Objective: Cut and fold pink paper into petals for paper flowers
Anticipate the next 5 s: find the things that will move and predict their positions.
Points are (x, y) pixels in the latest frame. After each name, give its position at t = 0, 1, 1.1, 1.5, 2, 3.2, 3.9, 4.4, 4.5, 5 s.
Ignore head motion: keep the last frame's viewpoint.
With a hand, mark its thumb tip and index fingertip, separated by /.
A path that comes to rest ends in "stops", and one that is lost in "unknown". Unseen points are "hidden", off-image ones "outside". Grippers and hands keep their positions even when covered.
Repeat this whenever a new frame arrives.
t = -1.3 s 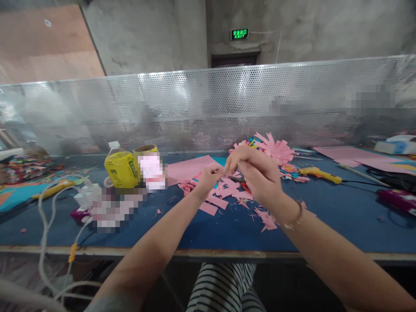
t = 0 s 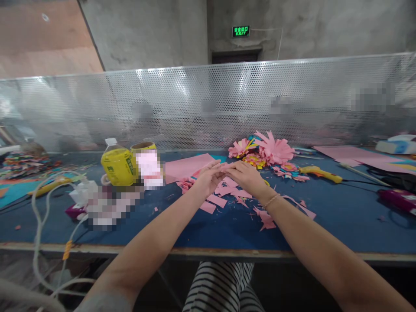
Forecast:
left hand: (223, 168)/(221, 161) (226, 169)/(223, 158) (226, 169)/(223, 158) (226, 169)/(223, 159) (228, 170)/(227, 161) (228, 171)/(224, 159) (230, 171)/(225, 161) (228, 172)/(224, 166) (227, 173)/(222, 170) (220, 175)/(220, 173)
right hand: (229, 175)/(223, 172) (226, 174)/(226, 172) (226, 172)/(226, 172) (227, 170)/(230, 169) (226, 172)/(229, 166) (231, 166)/(225, 165) (230, 167)/(227, 167) (224, 172)/(222, 171) stops

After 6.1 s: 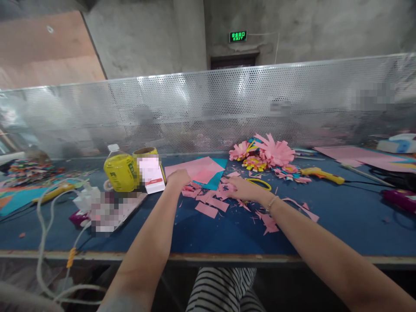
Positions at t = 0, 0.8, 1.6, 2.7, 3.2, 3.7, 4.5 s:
red and yellow scissors: (256, 185) (249, 187) (248, 186) hidden (253, 160) (263, 158) (250, 167)
pink paper sheet: (203, 169) (204, 168) (212, 162) (216, 170) (225, 175) (226, 161) (200, 147)
left hand: (186, 179)/(186, 177) (205, 182)/(208, 175) (201, 170)/(207, 162) (206, 173)/(207, 157) (215, 173)/(213, 159) (221, 171)/(221, 172) (196, 160)/(197, 163)
right hand: (227, 193)/(223, 185) (247, 178)/(238, 176) (241, 186)/(235, 185) unknown

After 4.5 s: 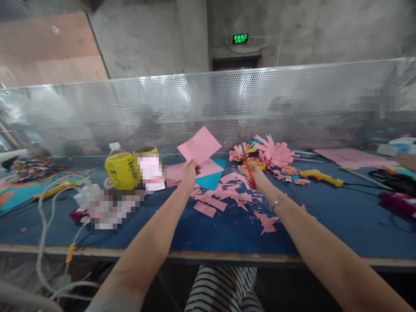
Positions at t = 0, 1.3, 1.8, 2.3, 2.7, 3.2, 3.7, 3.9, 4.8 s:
pink paper sheet: (200, 146) (232, 182) stops
left hand: (196, 159)/(196, 162) (188, 179)/(187, 177) unknown
right hand: (237, 167)/(245, 170) (248, 169)/(249, 169) stops

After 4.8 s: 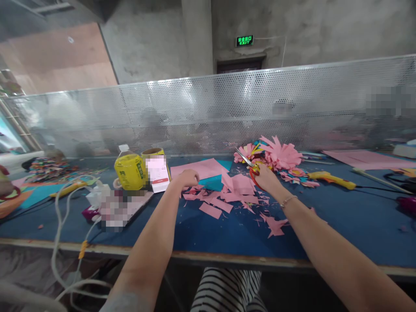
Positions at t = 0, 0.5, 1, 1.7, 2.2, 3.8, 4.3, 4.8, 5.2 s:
red and yellow scissors: (250, 165) (244, 170) (251, 167) (236, 175) (234, 173) (233, 173) (236, 172) stops
pink paper sheet: (238, 185) (233, 182) (214, 151) (216, 146) (221, 147) (222, 147) (224, 150) (226, 150) (228, 152)
left hand: (197, 184)/(199, 183) (222, 180)/(219, 184) (206, 164)/(204, 167) (210, 160)/(207, 164) (213, 161)/(210, 166) (213, 161)/(210, 165) (218, 163)/(214, 167) stops
right hand: (252, 172)/(255, 169) (246, 181)/(250, 177) (242, 170)/(250, 168) (231, 181)/(237, 182) (231, 176)/(232, 182) (228, 178)/(232, 184) (231, 174)/(234, 184) unknown

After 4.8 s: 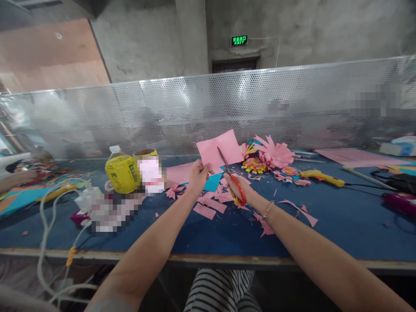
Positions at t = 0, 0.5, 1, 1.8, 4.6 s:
pink paper sheet: (220, 151) (221, 152) (222, 153) (227, 157) (229, 162)
left hand: (211, 163)/(207, 167) (212, 164)/(208, 168) (214, 165)/(210, 168) (217, 168)/(212, 173) (219, 176)/(217, 180)

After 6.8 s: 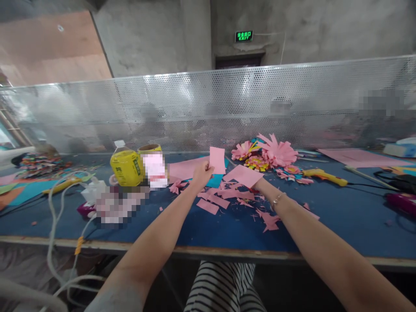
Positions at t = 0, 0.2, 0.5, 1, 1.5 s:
red and yellow scissors: hidden (240, 172) (242, 171) (260, 157) (258, 156)
pink paper sheet: (217, 160) (214, 159) (215, 158) (223, 163) (233, 170)
left hand: (213, 168)/(212, 170) (212, 166)/(210, 167) (215, 167)/(213, 167) (221, 170)/(219, 170) (231, 177)/(228, 176)

